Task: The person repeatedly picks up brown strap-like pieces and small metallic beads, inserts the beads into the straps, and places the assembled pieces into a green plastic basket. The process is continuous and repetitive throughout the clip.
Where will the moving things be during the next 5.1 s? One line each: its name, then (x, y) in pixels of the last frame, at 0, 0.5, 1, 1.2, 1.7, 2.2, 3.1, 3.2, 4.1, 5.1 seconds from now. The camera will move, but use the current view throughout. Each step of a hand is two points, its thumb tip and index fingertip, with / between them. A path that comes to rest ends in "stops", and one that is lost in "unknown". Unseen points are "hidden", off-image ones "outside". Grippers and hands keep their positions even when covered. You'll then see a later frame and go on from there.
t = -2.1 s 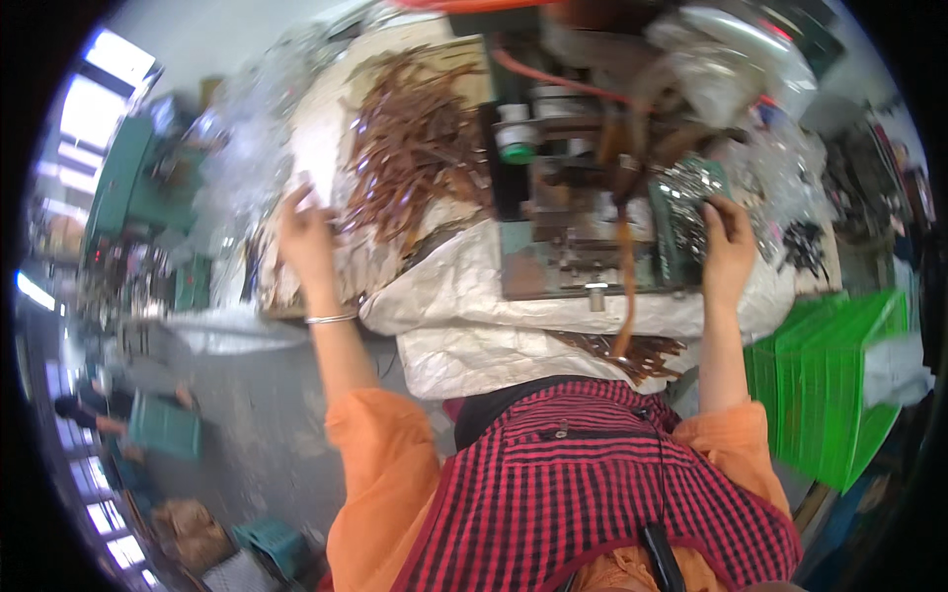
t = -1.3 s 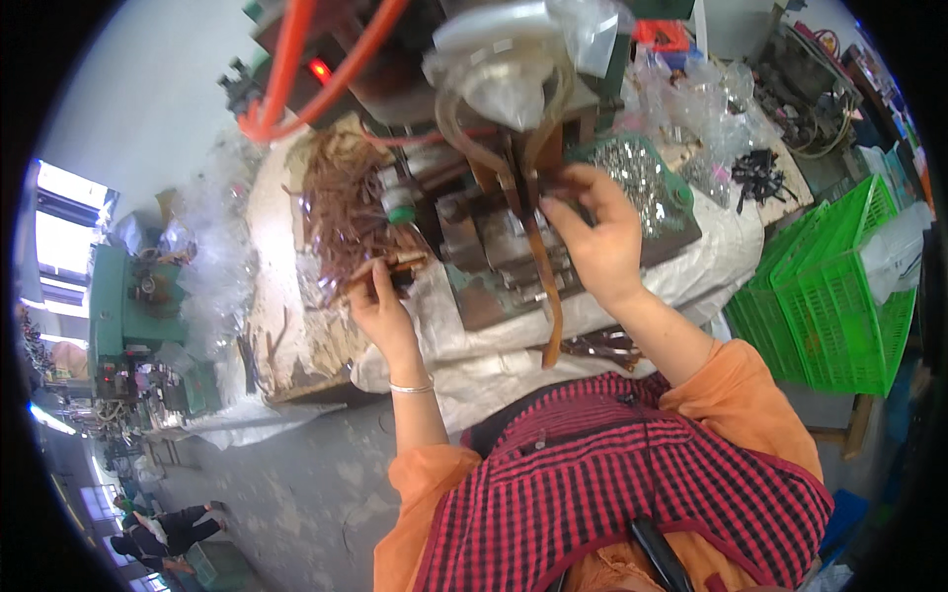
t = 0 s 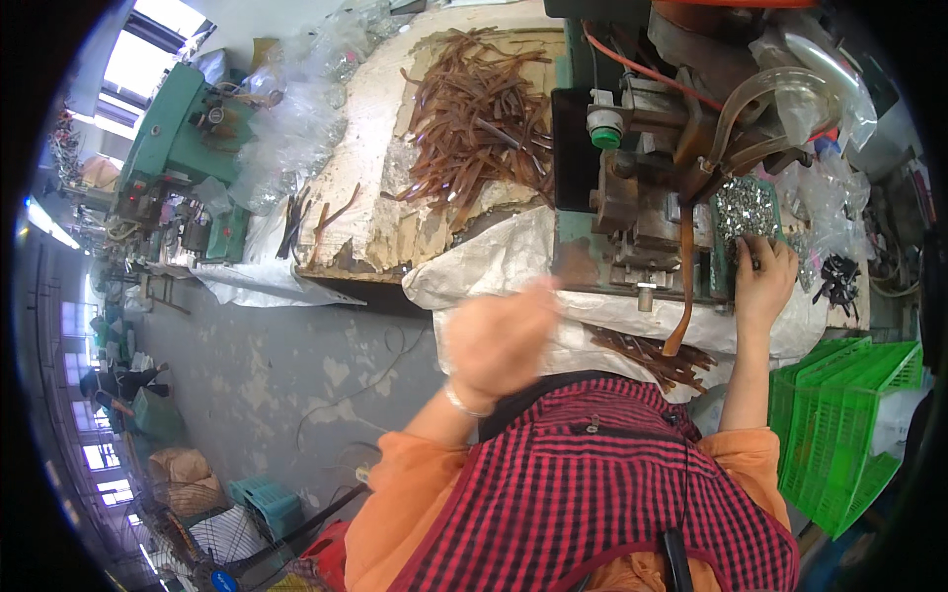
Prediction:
brown plastic strip: hidden hidden hidden (538, 154) (589, 229) (544, 123) hidden hidden hidden (656, 271)
left hand: (542, 311)/(557, 301) (508, 176)/(503, 178) (495, 155)/(483, 165) (543, 143)/(536, 146) (645, 225)/(643, 217) (591, 128)/(593, 111) (605, 179)/(593, 180) (556, 157)/(552, 162) (655, 215)/(653, 200) (645, 275)/(663, 268)
right hand: (750, 244)/(754, 235) (751, 236)/(755, 230) (751, 191)/(754, 173) (733, 176)/(743, 161) (690, 212)/(723, 163) (744, 230)/(753, 224) (744, 222)/(748, 214) (741, 221)/(745, 211) (699, 250)/(726, 180) (689, 188)/(680, 182)

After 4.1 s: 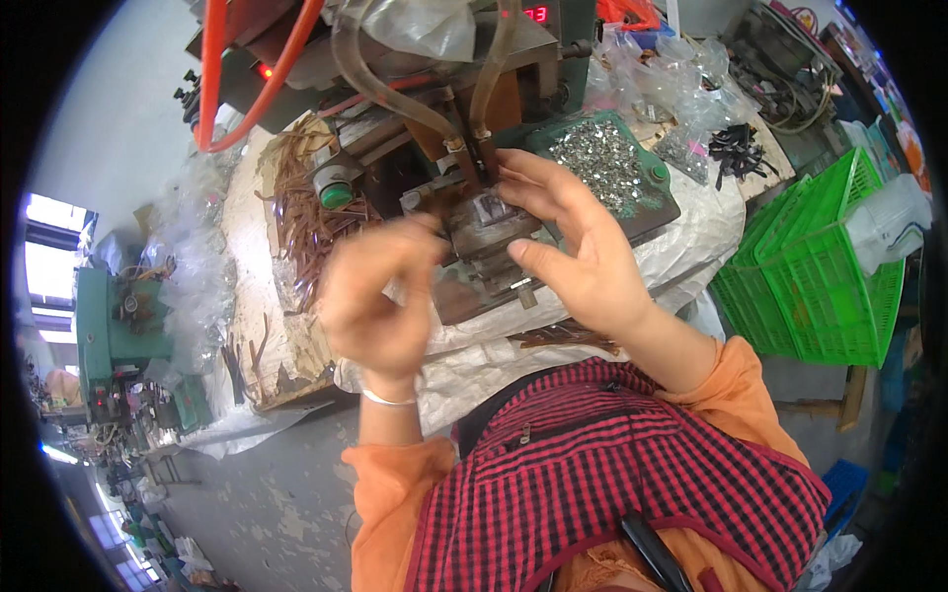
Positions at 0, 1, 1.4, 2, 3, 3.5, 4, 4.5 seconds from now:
left hand: (440, 246)/(420, 240) (494, 286)/(499, 274) (310, 297)/(301, 285) (335, 269)/(332, 262) (519, 268)/(524, 260) (465, 307)/(464, 295) (317, 240)/(313, 229) (318, 238)/(315, 224)
right hand: (518, 241)/(511, 158) (527, 168)/(517, 167) (525, 159)/(520, 151) (600, 197)/(594, 180) (606, 147)/(612, 111) (523, 161)/(522, 160) (579, 150)/(579, 137) (608, 184)/(606, 174)

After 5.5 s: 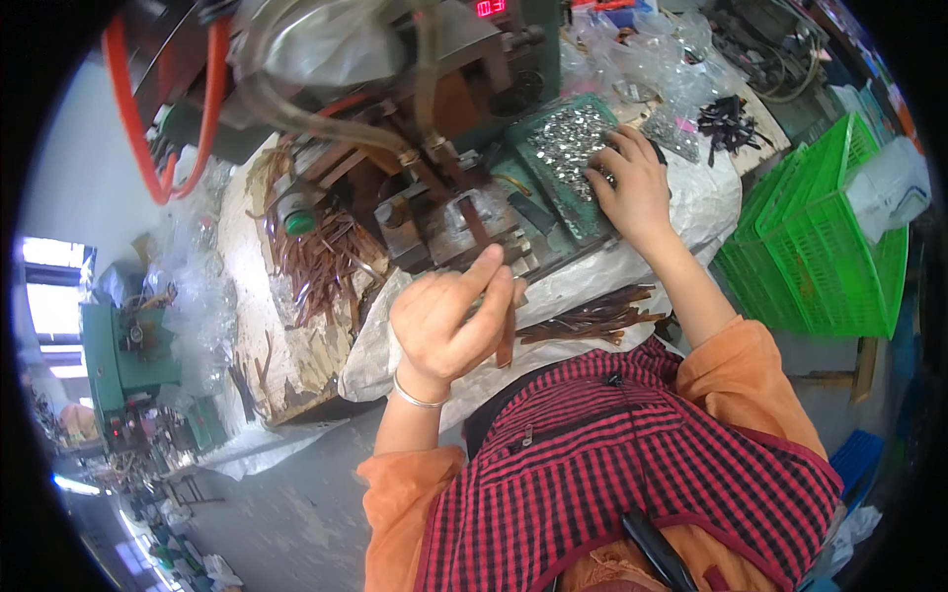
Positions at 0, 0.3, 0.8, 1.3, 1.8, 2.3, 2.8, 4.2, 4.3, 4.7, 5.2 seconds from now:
brown plastic strip: (499, 278) (474, 278) (593, 282) stops
brown plastic strip: hidden hidden hidden hidden hidden (444, 260) (505, 278) (500, 272) (500, 272) hidden hidden
brown plastic strip: hidden hidden hidden hidden hidden hidden hidden hidden hidden (274, 317) (498, 275)
left hand: (508, 282)/(504, 276) (506, 276)/(503, 270) (307, 343)/(301, 333) (356, 279)/(359, 261) (340, 264)/(343, 253) (448, 290)/(435, 284) (511, 269)/(507, 263) (347, 307)/(340, 309) (343, 325)/(338, 323) (289, 304)/(288, 298) (495, 270)/(506, 252)
right hand: (595, 170)/(599, 153) (563, 148)/(566, 139) (607, 147)/(611, 140) (616, 163)/(613, 152) (493, 183)/(496, 155) (484, 219)/(480, 156) (582, 165)/(583, 154) (516, 177)/(513, 163) (493, 180)/(492, 168) (471, 207)/(473, 149) (585, 166)/(586, 147)

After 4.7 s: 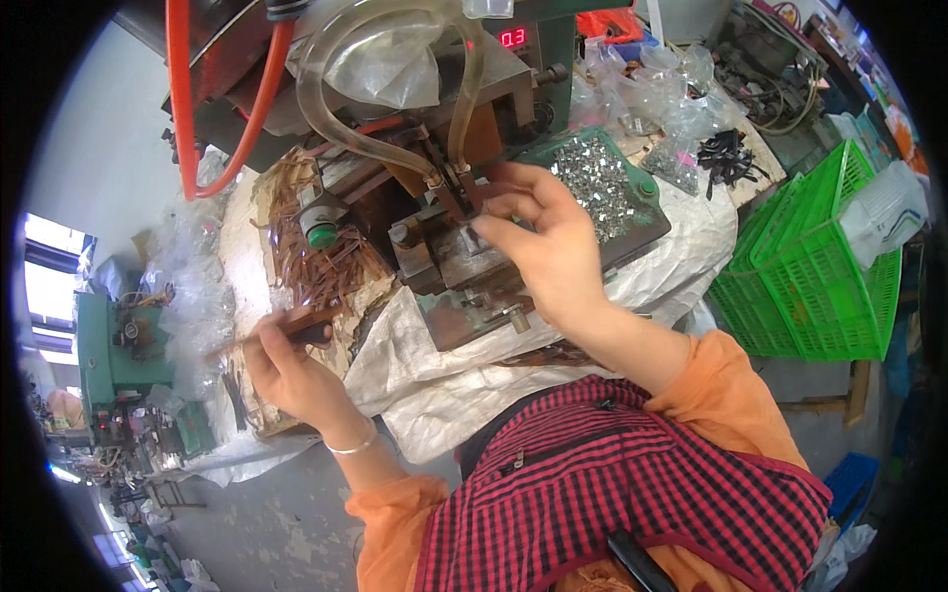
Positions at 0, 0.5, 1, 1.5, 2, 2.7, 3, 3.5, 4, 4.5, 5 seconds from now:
brown plastic strip: (279, 330) (508, 301) (508, 299) (508, 299) (508, 299) hidden hidden hidden hidden hidden hidden
brown plastic strip: hidden hidden hidden hidden hidden hidden hidden hidden (223, 331) (263, 309) (274, 284)
left hand: (294, 318)/(293, 313) (503, 296)/(515, 279) (322, 234)/(296, 219) (311, 153)/(298, 149) (296, 239)/(296, 231) (318, 185)/(309, 180) (282, 241)/(277, 233) (504, 284)/(512, 269) (433, 334)/(428, 317) (270, 311)/(258, 322) (284, 285)/(278, 283)
right hand: (483, 233)/(487, 176) (589, 196)/(591, 178) (618, 186)/(619, 179) (634, 212)/(637, 205) (570, 200)/(565, 182) (517, 258)/(510, 197) (635, 239)/(645, 216) (599, 182)/(607, 180) (601, 172)/(599, 162) (601, 169)/(596, 157) (591, 213)/(589, 189)

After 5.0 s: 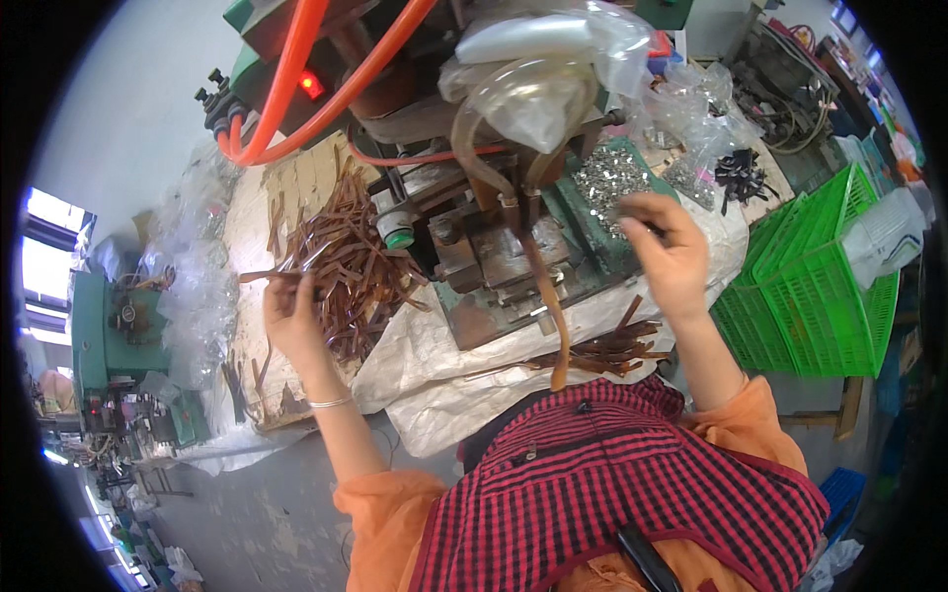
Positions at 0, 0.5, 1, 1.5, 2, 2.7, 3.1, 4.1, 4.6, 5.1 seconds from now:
brown plastic strip: (289, 274) (380, 292) (544, 299) (551, 302) (551, 302) (551, 302) hidden hidden hidden hidden
brown plastic strip: hidden hidden hidden hidden hidden (345, 287) (464, 289) (559, 305) stops
left hand: (298, 276)/(291, 274) (392, 295)/(381, 289) (565, 305)/(563, 305) (469, 360)/(455, 348) (287, 300)/(286, 297) (343, 279)/(341, 273) (474, 315)/(459, 310) (366, 258)/(372, 242) (246, 359)/(244, 347) (364, 263)/(356, 256)
right hand: (623, 223)/(622, 200) (529, 222)/(537, 175) (613, 204)/(616, 183) (643, 187)/(643, 178) (632, 191)/(632, 184) (544, 213)/(548, 188) (533, 222)/(541, 176) (621, 191)/(621, 181) (629, 196)/(629, 184) (556, 209)/(559, 183)

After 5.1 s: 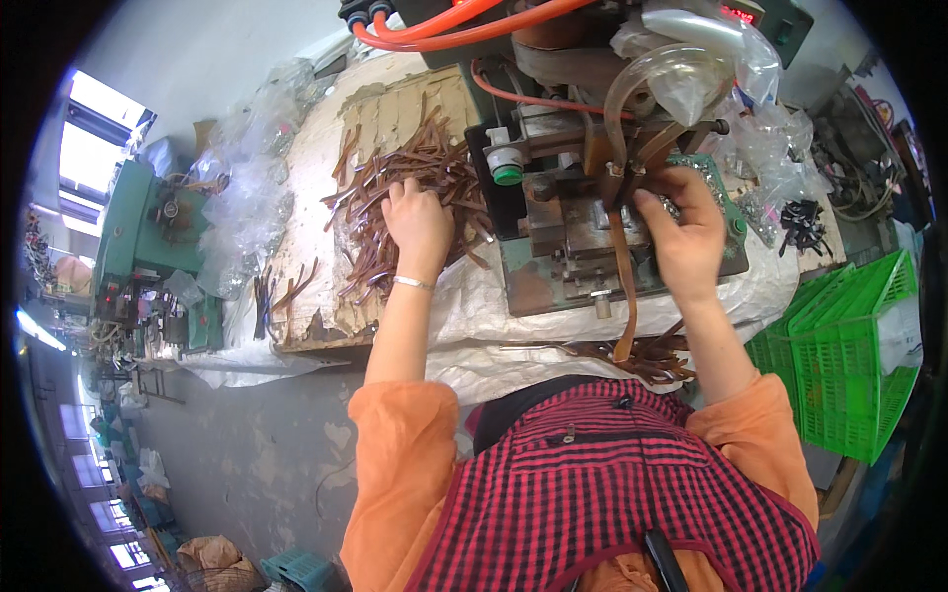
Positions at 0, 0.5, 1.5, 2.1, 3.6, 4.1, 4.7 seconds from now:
brown plastic strip: hidden hidden (471, 221) (627, 282) (620, 284) (620, 284) hidden
brown plastic strip: hidden hidden hidden hidden (419, 223) (524, 241) (622, 282)
left hand: (431, 209)/(425, 201) (292, 282)/(286, 286) (497, 204)/(535, 199) (630, 245)/(647, 277) (437, 221)/(437, 212) (526, 259)/(516, 248) (626, 292)/(633, 283)
right hand: (640, 200)/(648, 176) (622, 203)/(635, 161) (665, 241)/(651, 170) (703, 211)/(707, 207) (655, 200)/(663, 176) (615, 201)/(627, 164) (677, 214)/(682, 200)

